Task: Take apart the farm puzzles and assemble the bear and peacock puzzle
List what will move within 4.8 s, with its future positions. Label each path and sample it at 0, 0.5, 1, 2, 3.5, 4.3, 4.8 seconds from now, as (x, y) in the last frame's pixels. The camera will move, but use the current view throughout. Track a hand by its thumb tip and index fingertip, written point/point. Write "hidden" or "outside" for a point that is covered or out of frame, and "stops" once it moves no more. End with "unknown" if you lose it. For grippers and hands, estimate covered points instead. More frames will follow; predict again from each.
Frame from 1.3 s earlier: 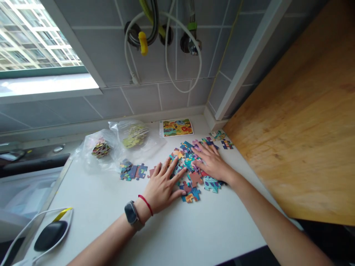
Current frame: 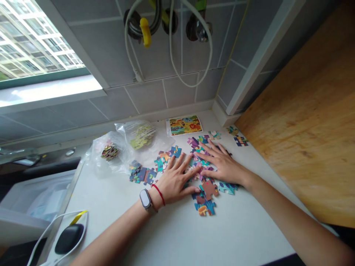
teal puzzle piece: hidden hidden hidden (221, 175) (201, 176) (203, 169) (192, 180)
pink and purple puzzle piece: (204, 161) (207, 154) (197, 153) stops
left hand: (199, 190)/(201, 165) (181, 175)/(188, 159) (186, 190)/(192, 176) (185, 179)/(189, 166) (184, 177)/(189, 166) (176, 176)/(185, 174) (182, 191)/(183, 178)
right hand: (201, 170)/(194, 151) (212, 151)/(206, 145) (201, 171)/(195, 165) (220, 181)/(215, 172) (199, 166)/(197, 166) (203, 161)/(199, 161) (192, 173)/(190, 172)

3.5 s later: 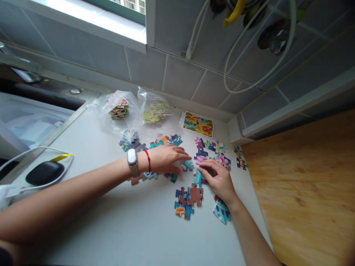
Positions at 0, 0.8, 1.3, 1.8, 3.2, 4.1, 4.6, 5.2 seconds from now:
teal puzzle piece: (199, 177) (202, 172) (189, 176) (187, 178) (192, 180) (188, 174) stops
pale turquoise puzzle piece: (188, 166) (188, 163) (188, 162) hidden (187, 150) stops
left hand: (181, 170)/(190, 162) (174, 166)/(182, 168) (173, 182)/(178, 170) unknown
right hand: (200, 167)/(198, 166) (205, 165)/(201, 162) (191, 171)/(189, 168) (192, 177)/(186, 172) (186, 184)/(183, 174) (188, 179)/(183, 168) (189, 179)/(185, 171) (189, 179)/(186, 168)

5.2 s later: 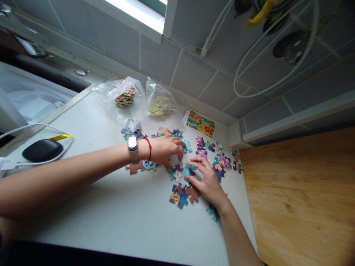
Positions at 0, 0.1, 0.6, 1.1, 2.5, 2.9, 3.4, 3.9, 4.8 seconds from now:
teal puzzle piece: (189, 171) (189, 171) (190, 171) (191, 172) (194, 171) (199, 169) (195, 166) (199, 162) (200, 162)
white, purple and teal puzzle piece: (176, 173) (176, 173) (176, 173) (176, 173) (185, 165) stops
left hand: (168, 171)/(180, 162) (169, 171)/(181, 158) (181, 160)/(186, 148) (166, 182)/(187, 161) (182, 175)/(183, 158) stops
right hand: (186, 175)/(185, 165) (186, 176)/(185, 165) (187, 175)/(187, 164) (188, 175)/(188, 165) (197, 163)/(197, 161) (201, 161)/(197, 159) (194, 168)/(194, 158) (201, 158)/(199, 151) (202, 158)/(199, 149)

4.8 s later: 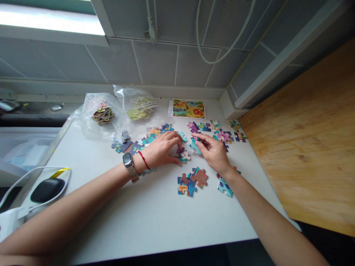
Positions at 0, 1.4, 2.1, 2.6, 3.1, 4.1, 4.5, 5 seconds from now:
pale turquoise puzzle piece: (183, 137) (178, 145) (179, 145) (180, 146) (180, 147) stops
left hand: (184, 165)/(181, 150) (172, 145)/(175, 144) (174, 147)/(175, 145) (174, 148)/(175, 146) (173, 148)/(176, 151) (178, 161)/(183, 153) stops
right hand: (196, 142)/(191, 135) (193, 145)/(188, 141) (184, 165)/(183, 154) (184, 163)/(181, 153) (185, 164)/(180, 157) (193, 156)/(188, 151) stops

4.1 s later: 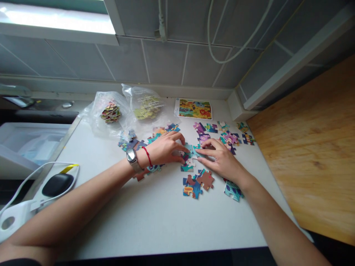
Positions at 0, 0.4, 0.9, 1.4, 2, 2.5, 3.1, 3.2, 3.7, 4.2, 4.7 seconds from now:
brown puzzle piece: (206, 180) (206, 180) (206, 180) (206, 180) (206, 179) (209, 175) (205, 167) (206, 165) (219, 145) (219, 142) (218, 148)
blue puzzle piece with orange patch: (191, 191) (191, 191) (191, 191) (191, 191) (191, 191) (193, 191) (189, 182) (189, 174) (202, 171) (201, 173) (215, 201)
navy puzzle piece with orange edge: hidden hidden hidden hidden hidden hidden (204, 181) (204, 181) (204, 181) (204, 181) (205, 188)
left hand: (184, 162)/(189, 154) (185, 161)/(191, 152) (185, 162)/(192, 153) (182, 158)/(187, 146) (183, 168)/(187, 149) (189, 201)/(187, 179) (185, 184)/(183, 172) (187, 179)/(184, 167) (203, 180)/(200, 164) (202, 180)/(199, 166) (212, 208)/(213, 205)
right hand: (199, 158)/(194, 152) (199, 157)/(194, 152) (199, 156)/(194, 150) (212, 143)/(208, 138) (206, 189)/(202, 175) (205, 171)/(212, 168) (203, 162)/(207, 160) (203, 158)/(204, 157) (218, 147)/(217, 129) (218, 144)/(216, 133) (216, 146)/(213, 140)

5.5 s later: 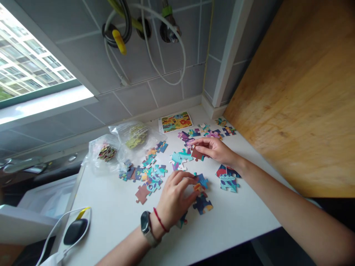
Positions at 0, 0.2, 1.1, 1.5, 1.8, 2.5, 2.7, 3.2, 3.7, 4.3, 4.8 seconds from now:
brown puzzle piece: (198, 153) (198, 161) (193, 182) (195, 182) (194, 189) (193, 188) (194, 188) (194, 189) (194, 186) stops
blue puzzle piece with orange patch: (200, 183) (203, 179) (205, 181) (206, 180) (207, 179) (206, 180) (206, 179) (204, 177) stops
navy puzzle piece with orange edge: (203, 204) (204, 205) (163, 199) (159, 200) hidden hidden hidden hidden hidden hidden hidden
left hand: (199, 191)/(197, 186) (208, 201)/(204, 188) (165, 221)/(171, 209) (198, 188)/(198, 175) (184, 192)/(197, 185) (178, 193)/(196, 188) (184, 195)/(197, 190) (192, 195)/(197, 184) (180, 194)/(200, 193) (182, 191)/(198, 194) (187, 192)/(196, 193)
right hand: (193, 148)/(189, 146) (195, 158)/(193, 154) (208, 188)/(201, 174) (210, 186)/(201, 173) (211, 184)/(203, 173) (210, 183)/(202, 174) (210, 183)/(201, 174) (205, 177)/(194, 174) (203, 176)/(191, 173) (204, 182)/(195, 176) (205, 181)/(196, 178)

